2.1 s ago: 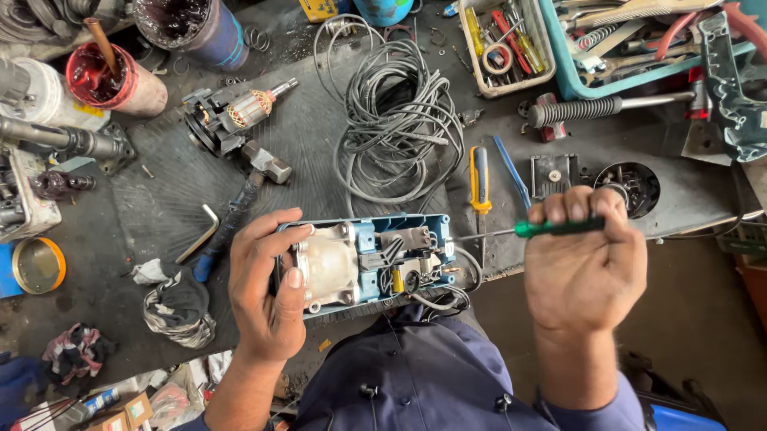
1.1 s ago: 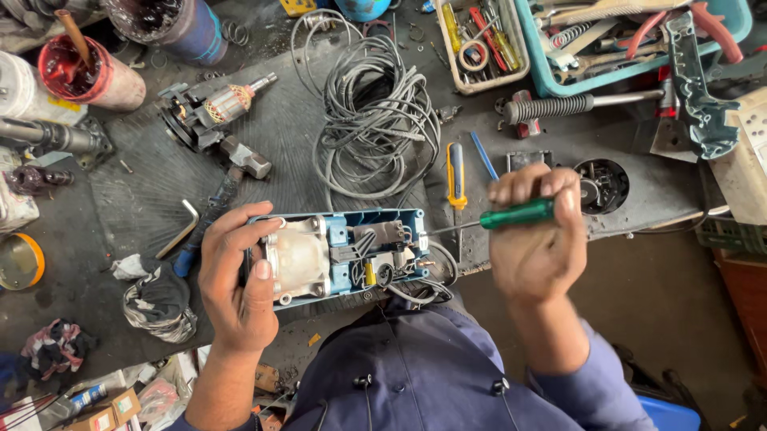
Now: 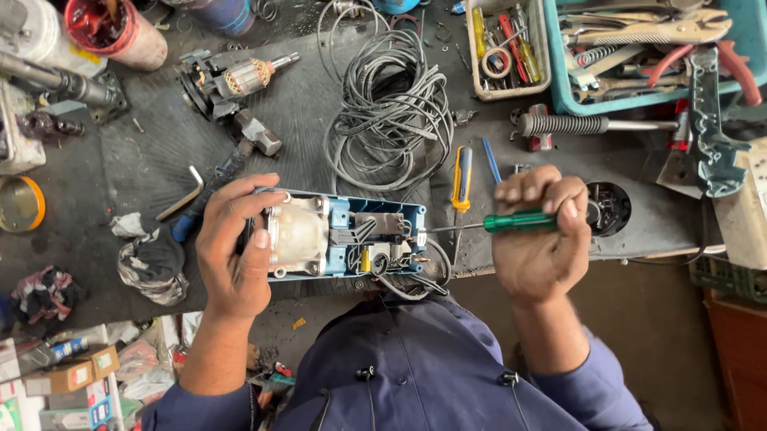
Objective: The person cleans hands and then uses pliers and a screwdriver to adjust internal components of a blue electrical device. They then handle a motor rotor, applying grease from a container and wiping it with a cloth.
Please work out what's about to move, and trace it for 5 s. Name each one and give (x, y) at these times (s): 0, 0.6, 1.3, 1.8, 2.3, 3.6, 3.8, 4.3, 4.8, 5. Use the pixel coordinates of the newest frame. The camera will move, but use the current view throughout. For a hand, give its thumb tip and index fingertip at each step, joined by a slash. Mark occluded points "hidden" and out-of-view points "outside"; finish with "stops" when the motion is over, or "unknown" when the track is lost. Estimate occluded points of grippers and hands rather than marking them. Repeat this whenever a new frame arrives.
blue power tool housing: (333, 237) (329, 243) (327, 247) (324, 245) (320, 247) (295, 234) stops
green-handled screwdriver: (499, 223) (504, 223) (500, 238) (504, 220) (501, 239) (505, 254) (498, 250) (500, 239) (499, 227) (501, 213)
wired switch assembly: (383, 242) (376, 250) (373, 259) (372, 262) (365, 262) hidden hidden hidden hidden hidden
left hand: (264, 230)/(276, 196) (259, 240)/(270, 204) (255, 251)/(270, 211) (254, 251)/(268, 213) (252, 248)/(262, 214) (470, 249)/(472, 238) (455, 246)/(467, 244) (462, 242)/(467, 236) (463, 261)/(452, 229) (427, 249)/(436, 228)
right hand: (571, 213)/(550, 224) (517, 218)/(540, 225) (510, 255)/(515, 220) (508, 241)/(515, 211) (493, 255)/(491, 226) (613, 255)/(563, 243) (635, 230)/(554, 247) (611, 234)/(555, 259) (477, 241)/(492, 215) (479, 228)/(488, 203)

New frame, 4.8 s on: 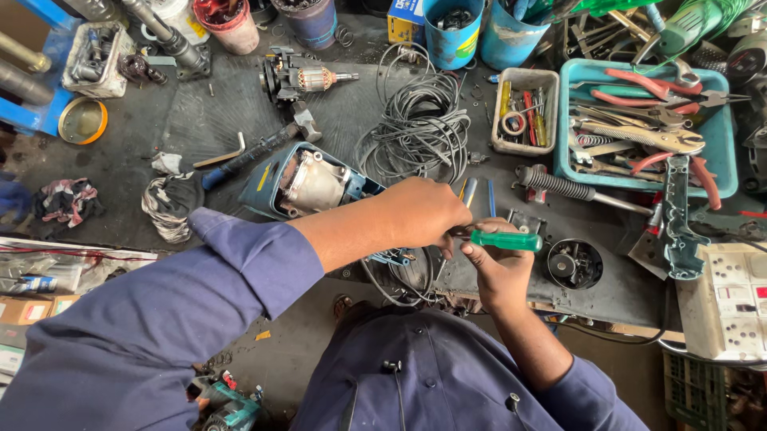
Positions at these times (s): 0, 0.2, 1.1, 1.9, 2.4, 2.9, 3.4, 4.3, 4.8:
blue power tool housing: (314, 187) (314, 187) (313, 186) (309, 191) (325, 205) stops
green-handled screwdriver: (484, 238) (489, 233) (419, 222) (455, 262) (464, 273) (443, 261) (430, 284) (525, 307) (509, 310)
left hand: (447, 258)/(445, 229) (419, 242)/(431, 224) (406, 216)/(389, 212) (379, 237)/(363, 221) (361, 287)/(380, 296) (375, 291)/(394, 301) (389, 240)/(387, 229) (475, 264)/(481, 263) (569, 242)/(588, 236)
right hand: (463, 248)/(481, 229) (468, 242)/(480, 222) (414, 237)/(415, 240) (429, 252)/(435, 249) (423, 260)/(430, 257) (418, 261)/(426, 254) (425, 267)/(424, 258) (526, 303)/(516, 284) (539, 328)/(532, 300)

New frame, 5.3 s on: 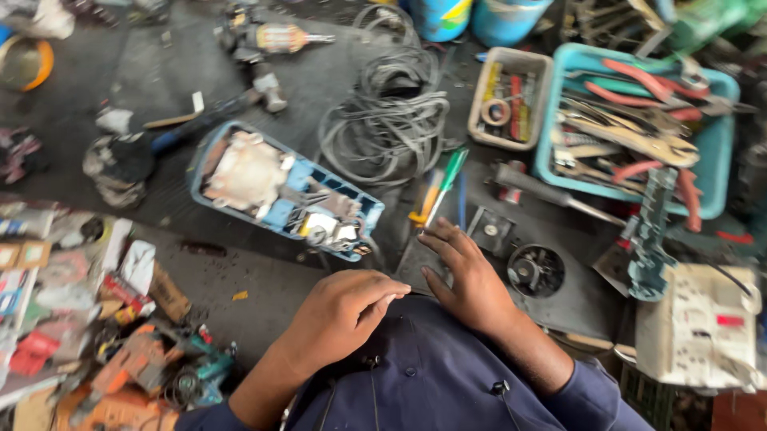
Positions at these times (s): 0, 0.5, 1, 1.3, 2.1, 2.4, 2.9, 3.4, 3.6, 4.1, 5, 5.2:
blue power tool housing: (282, 192) (282, 192) (282, 192) (269, 179) (267, 187) (260, 185) (273, 187) (263, 187) (261, 185) (258, 183) (265, 185) (269, 186)
wired switch assembly: (326, 219) (326, 219) (326, 219) (345, 219) (339, 218) (337, 224) (321, 217) (336, 228) (328, 234) (337, 238) (352, 236) (338, 238)
left hand: (391, 299)/(404, 287) (303, 283)/(309, 268) (310, 208)/(297, 192) (316, 203)/(308, 190) (315, 194)/(305, 193) (318, 196)/(308, 189) (211, 175)/(184, 142) (232, 178)/(218, 143) (230, 179)/(225, 153) (228, 178)/(228, 155) (230, 180)/(232, 157) (231, 176)/(235, 155)
right hand: (426, 273)/(423, 234) (370, 246)/(384, 241) (359, 232)/(368, 205) (337, 216)/(343, 190) (351, 219)/(351, 191) (352, 224)/(354, 199) (315, 253)/(321, 206) (315, 248)/(313, 206) (305, 249)/(308, 207) (301, 253)/(318, 211) (330, 261)/(351, 223) (337, 264)/(356, 238)

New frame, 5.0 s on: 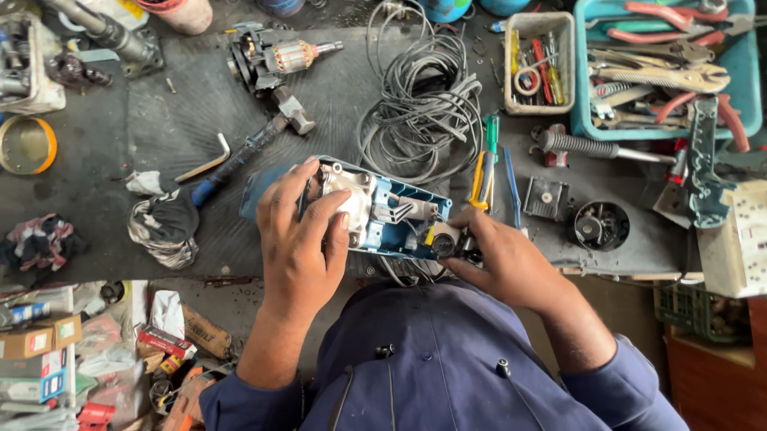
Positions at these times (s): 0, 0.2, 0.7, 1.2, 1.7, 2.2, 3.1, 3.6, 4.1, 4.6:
blue power tool housing: (360, 210) (368, 210) (370, 204) (371, 209) (374, 210) (401, 217) (350, 250) (350, 250) (314, 238) (280, 240)
wired switch assembly: (441, 236) (429, 240) (437, 245) (438, 240) (445, 238) (477, 242) (525, 270) (413, 291) (393, 281) (491, 281)
left hand: (341, 215)/(342, 193) (342, 212)/(346, 190) (405, 243)/(400, 208) (407, 220)/(405, 207) (407, 212)/(404, 204) (421, 221)/(420, 202) (411, 287)/(379, 259) (351, 283)/(378, 222) (283, 267)/(351, 189) (241, 264)/(269, 183)
right hand: (442, 265)/(452, 225) (450, 267)/(461, 238) (433, 227)/(431, 202) (435, 222)/(445, 201) (440, 223)/(449, 198) (501, 240)/(500, 214) (535, 244)/(514, 246) (391, 319)/(428, 275) (385, 294)/(404, 267) (483, 269)/(493, 258)

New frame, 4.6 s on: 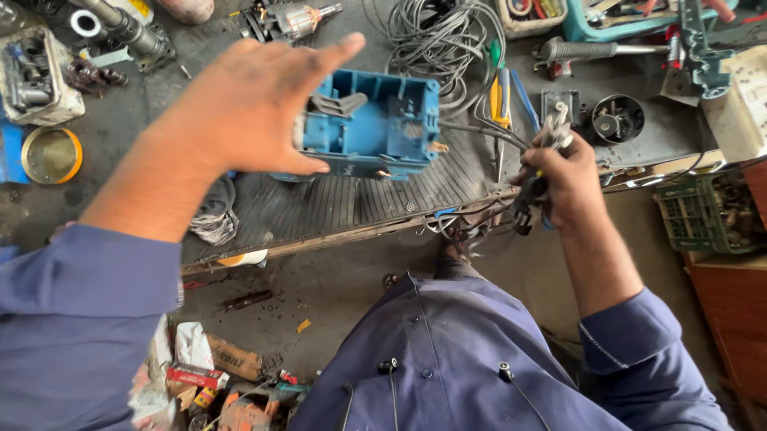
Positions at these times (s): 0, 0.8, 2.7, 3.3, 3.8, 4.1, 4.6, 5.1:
blue power tool housing: (354, 125) (413, 144) (413, 144) hidden hidden hidden hidden hidden
coiled grey power cord: (443, 46) (449, 42) hidden outside outside outside outside outside
wired switch assembly: (539, 168) (576, 122) outside outside outside outside outside outside
left hand: (314, 168)/(352, 39) (446, 102)/(449, 15) unknown
right hand: (531, 154)/(537, 144) (576, 109)/(566, 100) outside outside outside outside outside outside

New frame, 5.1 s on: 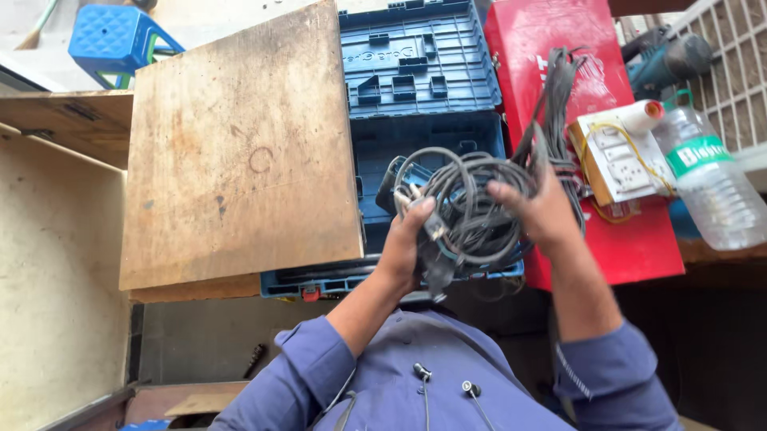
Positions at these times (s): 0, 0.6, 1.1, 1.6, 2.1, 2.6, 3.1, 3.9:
coiled grey power cord: (473, 210) (479, 160) (479, 160) (479, 160) (479, 160) (479, 160) (479, 160) hidden
wired switch assembly: (431, 239) (464, 195) (464, 195) (464, 195) (464, 195) (464, 195) (464, 195) hidden
hinged wooden counter flap: (240, 156) (235, 161) (202, 164) (124, 176) (53, 187) (50, 249) stops
black side handle: hidden hidden (337, 241) (337, 241) (337, 241) (337, 241) (329, 241) (299, 379)
left hand: (430, 206)/(449, 187) (388, 222)/(353, 169) (273, 251)/(246, 196) unknown
right hand: (491, 190)/(520, 151) (535, 153)/(541, 136) (512, 176)/(527, 157) (449, 240)/(463, 223) (380, 288)/(384, 276) (339, 258)/(350, 241) (335, 249)/(335, 226) outside

